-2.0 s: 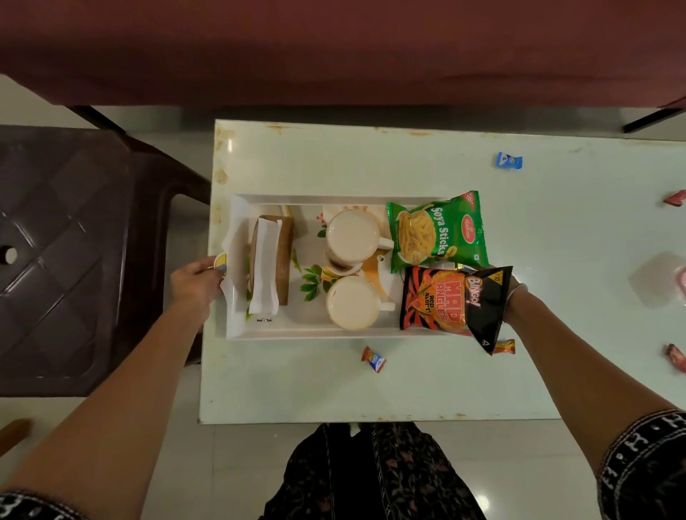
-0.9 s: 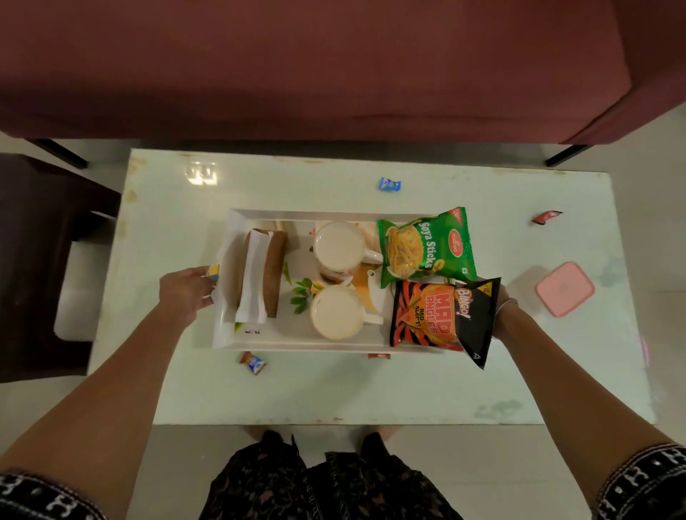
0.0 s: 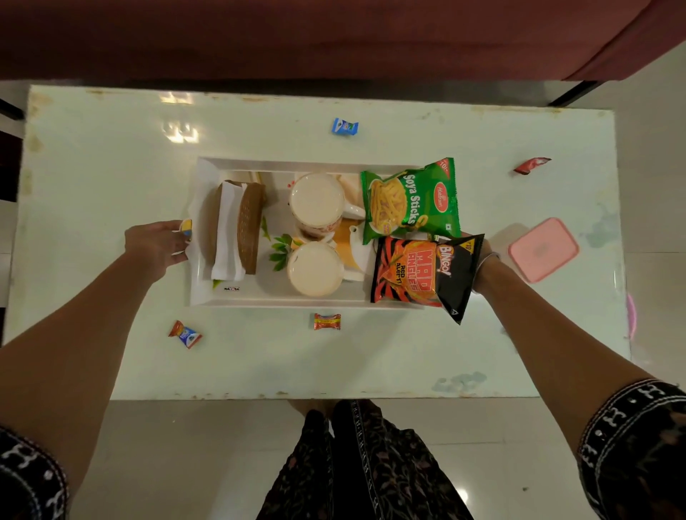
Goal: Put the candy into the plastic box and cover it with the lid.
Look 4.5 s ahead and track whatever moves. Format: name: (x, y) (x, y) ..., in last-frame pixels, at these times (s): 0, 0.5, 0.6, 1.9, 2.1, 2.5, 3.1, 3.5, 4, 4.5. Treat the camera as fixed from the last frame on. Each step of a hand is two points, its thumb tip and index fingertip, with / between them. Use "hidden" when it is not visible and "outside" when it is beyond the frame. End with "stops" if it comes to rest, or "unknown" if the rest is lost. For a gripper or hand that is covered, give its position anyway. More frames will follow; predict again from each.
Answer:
clear plastic box: (512, 248) (512, 248) (512, 248) (512, 248) (512, 248) (511, 286) (498, 307) (486, 317) (490, 274) (490, 274)
pink plastic lid: (543, 250) (543, 250) (543, 250) (543, 250) (537, 240) (543, 277) (557, 291) (582, 278) (580, 283) (580, 283)
red wrapped candy: (521, 338) (521, 338) (521, 338) (521, 338) (521, 338) (521, 338) (521, 338) (521, 338) (521, 338) (505, 336)
left hand: (166, 233)/(189, 230) (163, 225)/(179, 221) (169, 213)/(168, 207) (528, 327)/(542, 321) (522, 319)/(535, 313) (515, 277)/(523, 289) (510, 299)/(513, 306) (494, 310)/(503, 321) (478, 331)/(488, 342) (385, 356)/(383, 359)
right hand: (454, 235)/(436, 239) (451, 238)/(435, 241) (462, 243)/(448, 238) (501, 238)/(554, 220) (499, 250)/(552, 221) (533, 279)/(543, 237) (559, 293)/(550, 254) (550, 280)/(580, 264) (531, 278)/(530, 277) (500, 354)/(498, 336)

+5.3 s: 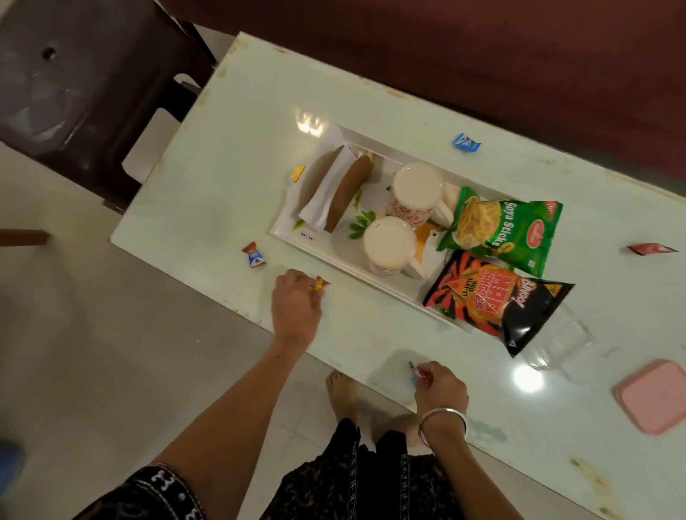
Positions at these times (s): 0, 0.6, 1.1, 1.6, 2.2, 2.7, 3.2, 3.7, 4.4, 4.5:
red wrapped candy: (418, 375) (412, 364) (595, 402) (594, 376) (592, 346) stops
red wrapped candy: (651, 249) (651, 249) (651, 249) (651, 249) (634, 251) (630, 322) (599, 320) stops
gold and orange wrapped candy: (318, 284) (289, 282) (544, 407) (552, 376) (560, 342) stops
brown and blue wrapped candy: (254, 255) (275, 283) (543, 401) (596, 325) (581, 320) stops
bright blue wrapped candy: (466, 143) (466, 143) (466, 143) (466, 143) (466, 143) (466, 143) (466, 143) (504, 151) (576, 168) (634, 243)
left hand: (312, 287)/(308, 282) (296, 293)/(289, 289) (546, 406)/(553, 393) (594, 357)/(607, 346) (585, 351)/(590, 336) (616, 349)/(617, 324) (587, 219)/(596, 209) (469, 162)/(477, 149) (581, 188)/(595, 174) (633, 253)/(658, 242)
right hand: (421, 374)/(417, 368) (413, 366)/(411, 359) (588, 401)/(588, 397) (620, 353)/(618, 348) (617, 272)/(627, 248) (620, 327)/(614, 307) (625, 351)/(631, 325) (617, 330)/(610, 309) (625, 317)/(635, 307) (641, 323)/(645, 316)

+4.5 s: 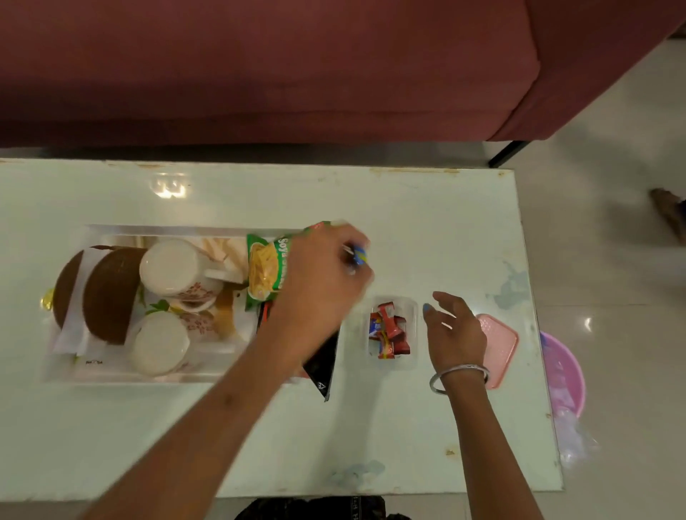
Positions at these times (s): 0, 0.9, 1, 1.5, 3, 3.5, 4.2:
clear plastic box: (389, 330) (389, 328) (390, 326) (378, 329) (384, 332) (387, 329) (359, 311)
pink plastic lid: (494, 350) (485, 341) (475, 341) (398, 327) (394, 332) (395, 332) (360, 313)
bright blue wrapped candy: (358, 255) (386, 338) (386, 338) hidden hidden hidden hidden
left hand: (359, 265)/(372, 247) (387, 365)/(385, 325) (384, 366)/(375, 322) (362, 382)/(365, 345) (386, 315)/(368, 287) (388, 359)/(360, 298) (366, 410)/(341, 367)
right hand: (429, 305)/(434, 293) (451, 348)/(495, 335) (451, 347)/(499, 332) (368, 345)/(415, 311) (407, 371)/(399, 286) (409, 338)/(421, 300) (384, 321)/(387, 314)

